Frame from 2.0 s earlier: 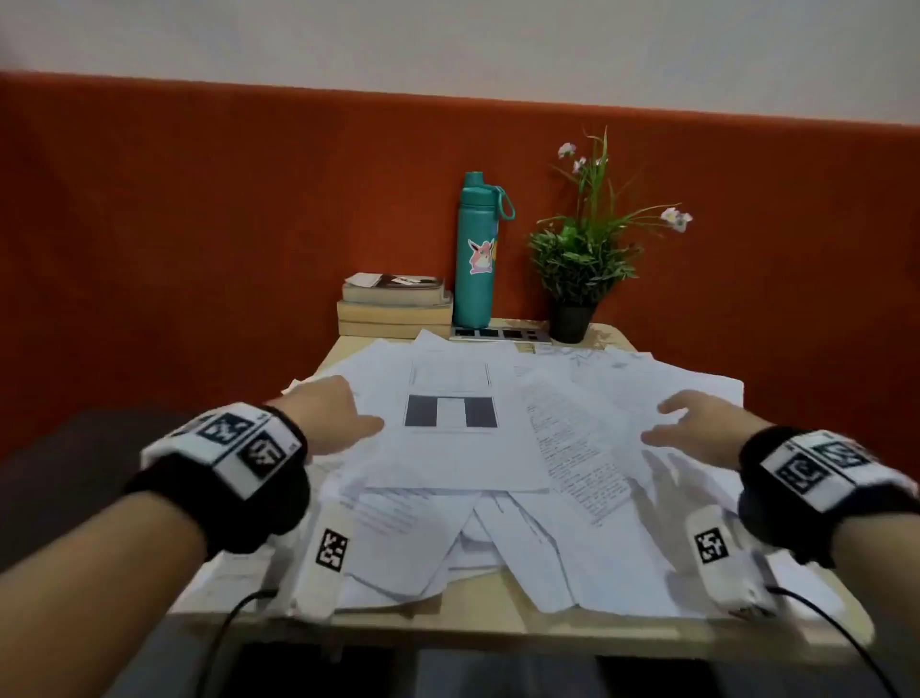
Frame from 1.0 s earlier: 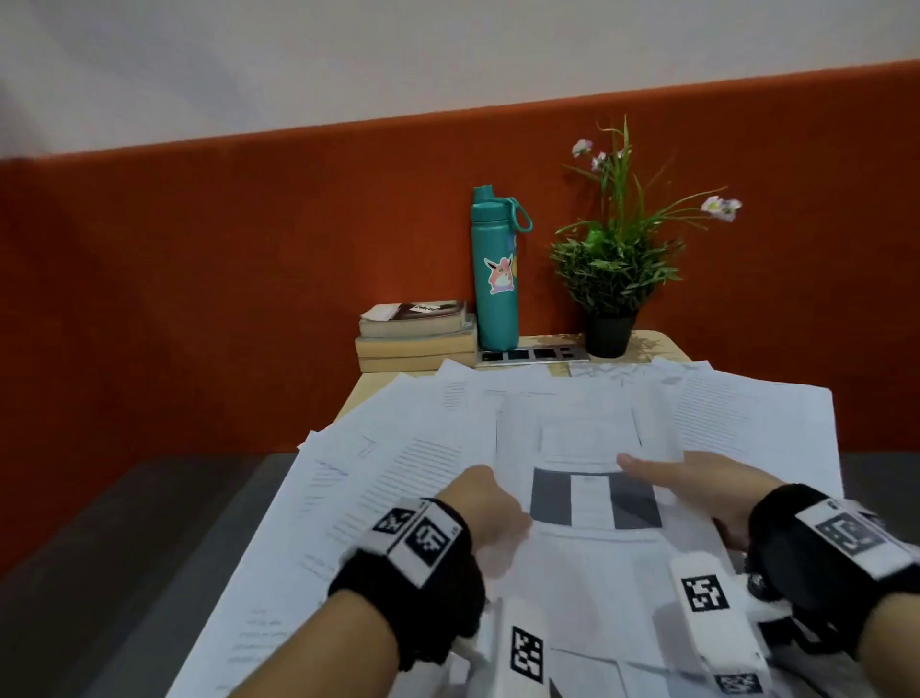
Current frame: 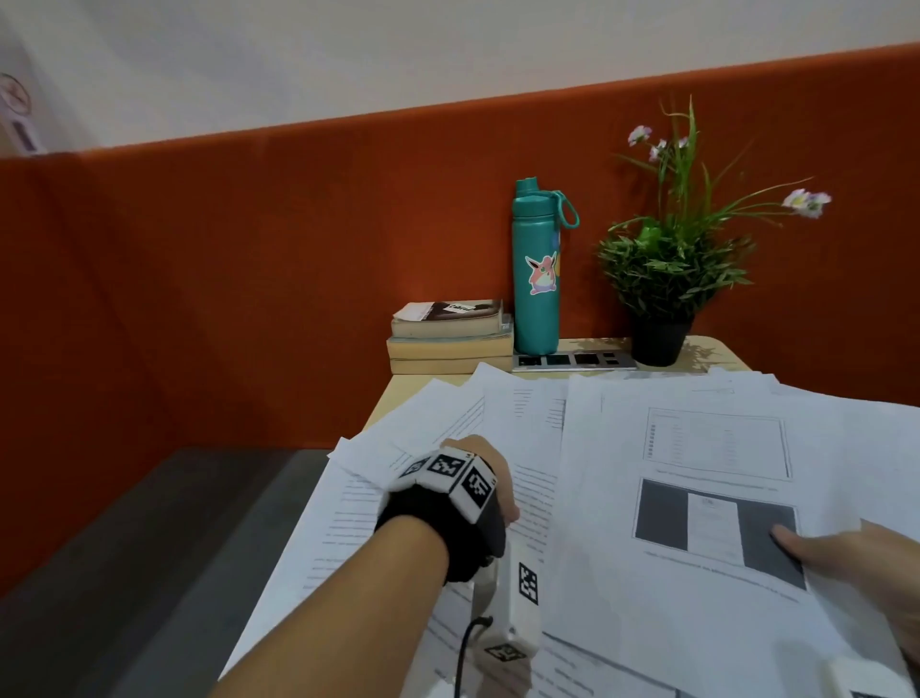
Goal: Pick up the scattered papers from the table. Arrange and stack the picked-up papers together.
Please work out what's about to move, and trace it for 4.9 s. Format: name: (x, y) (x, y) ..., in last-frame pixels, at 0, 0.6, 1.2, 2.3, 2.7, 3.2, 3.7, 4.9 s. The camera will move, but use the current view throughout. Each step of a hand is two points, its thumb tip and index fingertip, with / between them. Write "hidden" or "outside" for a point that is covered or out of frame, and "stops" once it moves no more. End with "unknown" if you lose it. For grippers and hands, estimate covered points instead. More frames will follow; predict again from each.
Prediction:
stack of white printed papers: hidden hidden (699, 530) (560, 460) (612, 441) (659, 457) (661, 457) (567, 392)

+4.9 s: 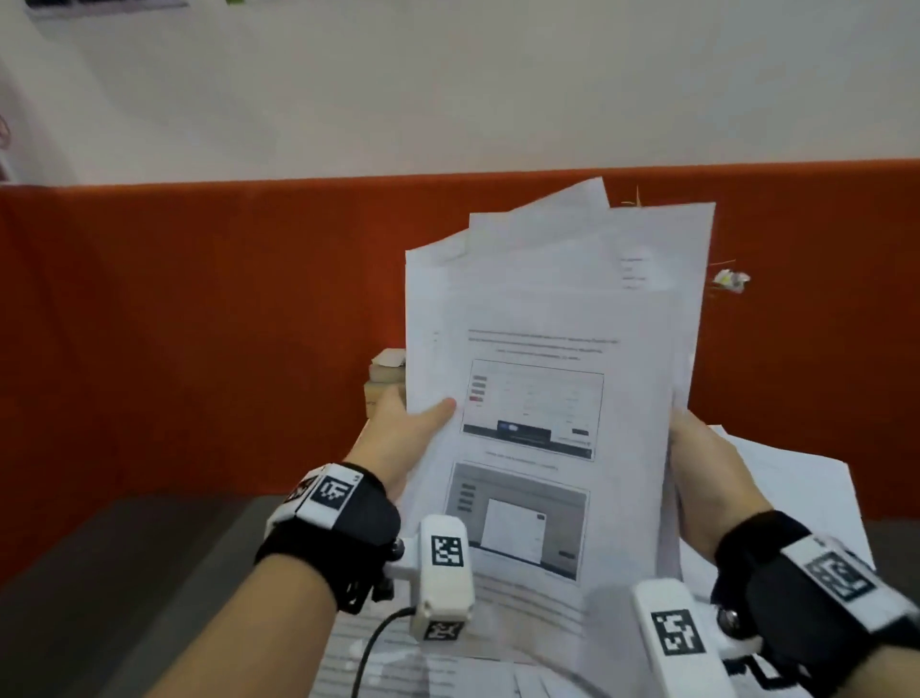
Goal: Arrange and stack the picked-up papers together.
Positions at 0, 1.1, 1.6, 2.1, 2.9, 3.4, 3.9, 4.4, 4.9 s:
stack of white printed papers: (543, 439) (610, 482) (608, 496) (596, 498) (575, 460) (531, 488) (511, 430) (372, 391) (399, 406)
left hand: (461, 395)/(439, 383) (412, 557)/(375, 543) (371, 547)/(352, 534) (301, 423)/(307, 406) (393, 437)/(388, 426) (430, 456)/(444, 440) (444, 416)/(444, 373) (339, 395)/(339, 379) (364, 412)/(363, 397)
right hand: (644, 379)/(612, 381) (656, 458)/(656, 430) (654, 476)/(655, 453) (643, 475)/(643, 452) (621, 437)/(611, 415) (680, 391)/(600, 411) (564, 405)/(564, 373) (722, 504)/(797, 527) (744, 540)/(797, 564)

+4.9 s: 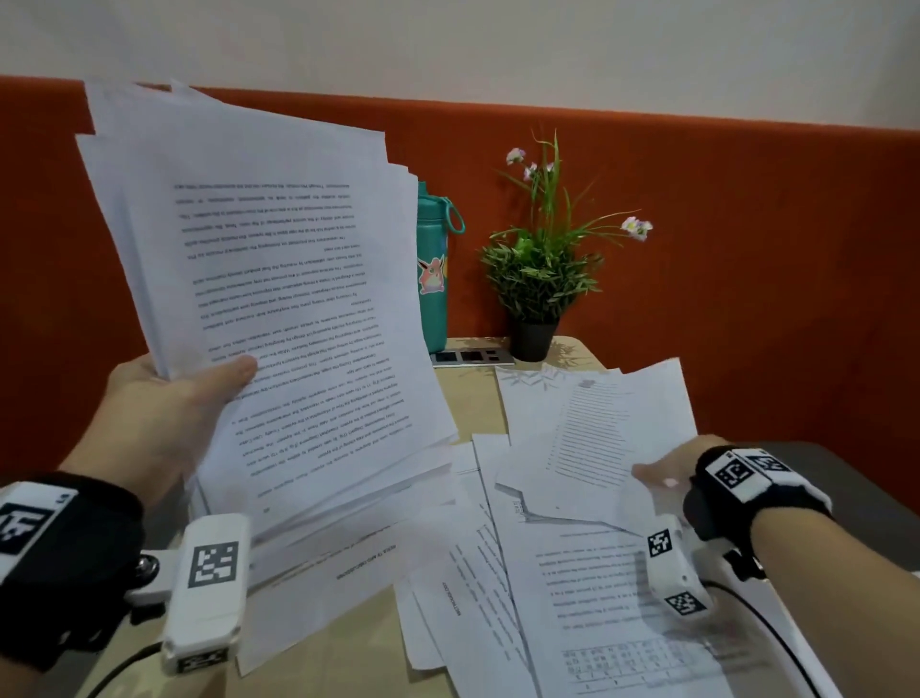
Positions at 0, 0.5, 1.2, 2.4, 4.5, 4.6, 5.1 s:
stack of white printed papers: (295, 353) (332, 372) (336, 471) (318, 398) (372, 466) (383, 470) (362, 482)
left hand: (253, 360)/(249, 343) (286, 375)/(285, 356) (272, 450)/(266, 436) (259, 414)/(260, 381) (279, 432)/(294, 433) (278, 422)/(297, 434) (302, 466)/(297, 436)
right hand: (635, 466)/(675, 482) (658, 434)/(667, 431) (514, 469)/(505, 445) (415, 379)/(410, 371) (576, 409)/(579, 416) (546, 447)/(557, 458) (551, 346)/(538, 352)

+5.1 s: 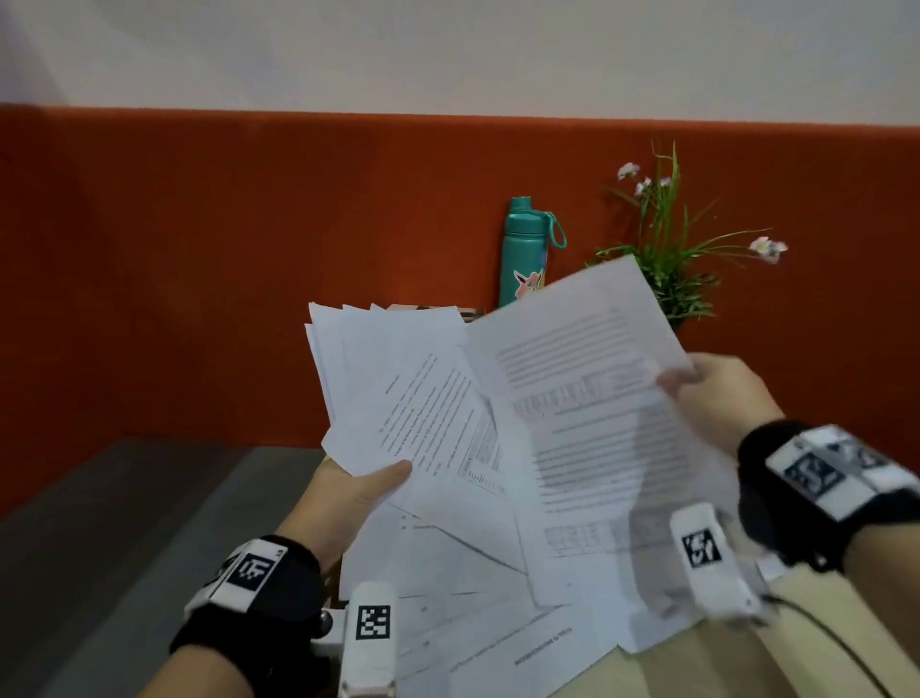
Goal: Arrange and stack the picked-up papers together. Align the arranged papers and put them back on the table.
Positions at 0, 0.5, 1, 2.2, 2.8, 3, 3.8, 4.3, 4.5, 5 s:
stack of white printed papers: (460, 489) (450, 488) (436, 505) (453, 506) (467, 456) (507, 321) (505, 284) (496, 313) (490, 331) (478, 350)
left hand: (406, 466)/(402, 436) (407, 483)/(396, 441) (379, 487)/(385, 450) (406, 470)/(407, 436) (429, 450)/(419, 387) (448, 358)/(449, 320) (408, 246)/(407, 244) (431, 242)/(414, 216) (437, 246)/(417, 206) (407, 297)/(398, 283)
right hand: (667, 373)/(650, 377) (558, 401)/(563, 420) (717, 530)/(767, 538) (622, 388)/(613, 383) (551, 413)/(600, 387) (580, 334)/(586, 324) (647, 248)/(645, 277) (607, 222)/(618, 217) (573, 210)/(606, 198) (591, 349)/(584, 340)

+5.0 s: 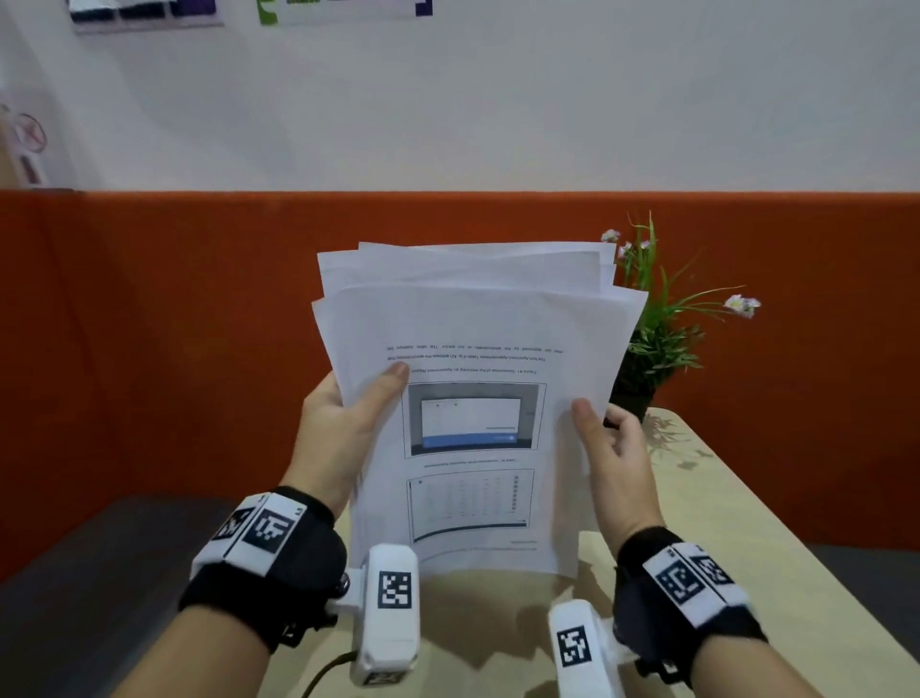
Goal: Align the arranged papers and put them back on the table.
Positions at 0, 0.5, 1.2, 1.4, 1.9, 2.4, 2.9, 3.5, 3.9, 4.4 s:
stack of white printed papers: (474, 410) (465, 407) (478, 388) (469, 419) (476, 420) (490, 425) (497, 393) (511, 452) (512, 462) (519, 468)
left hand: (410, 366)/(402, 350) (385, 307)/(335, 294) (401, 344)/(380, 318) (400, 342)/(374, 321) (412, 369)/(379, 333) (581, 366)/(587, 236) (439, 266)/(442, 251) (391, 399)/(395, 399) (383, 420)/(378, 413) (406, 438)/(403, 427)
right hand: (576, 408)/(573, 397) (582, 394)/(568, 385) (550, 329)/(573, 307) (550, 329)/(599, 303) (531, 365)/(544, 340) (530, 372)/(533, 351) (608, 394)/(642, 375) (606, 403)/(610, 407) (627, 419)/(637, 414) (629, 425)/(625, 418)

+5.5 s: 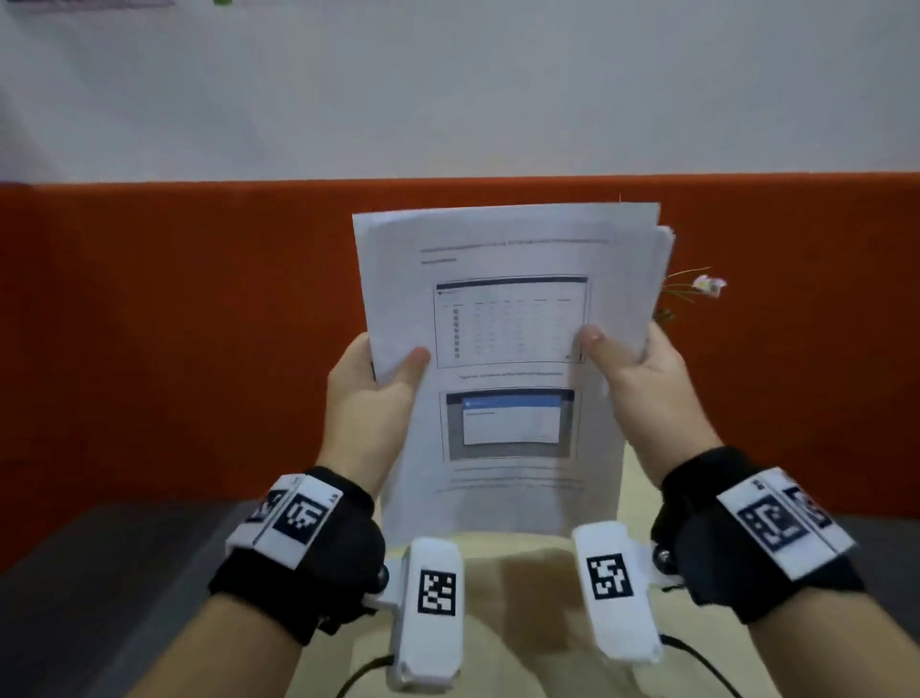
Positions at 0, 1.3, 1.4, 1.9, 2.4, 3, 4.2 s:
stack of white printed papers: (510, 371) (504, 410) (505, 397) (495, 408) (494, 419) (526, 504) (571, 643)
left hand: (424, 348)/(420, 329) (407, 425)/(417, 390) (403, 416)/(412, 383) (401, 404)/(408, 376) (402, 448)/(409, 416) (419, 528)/(419, 455) (448, 643)/(461, 640)
right hand: (582, 325)/(593, 307) (590, 387)/(576, 382) (595, 374)/(582, 376) (588, 359)/(581, 373) (574, 427)/(563, 412) (624, 531)/(613, 502) (686, 667)/(701, 665)

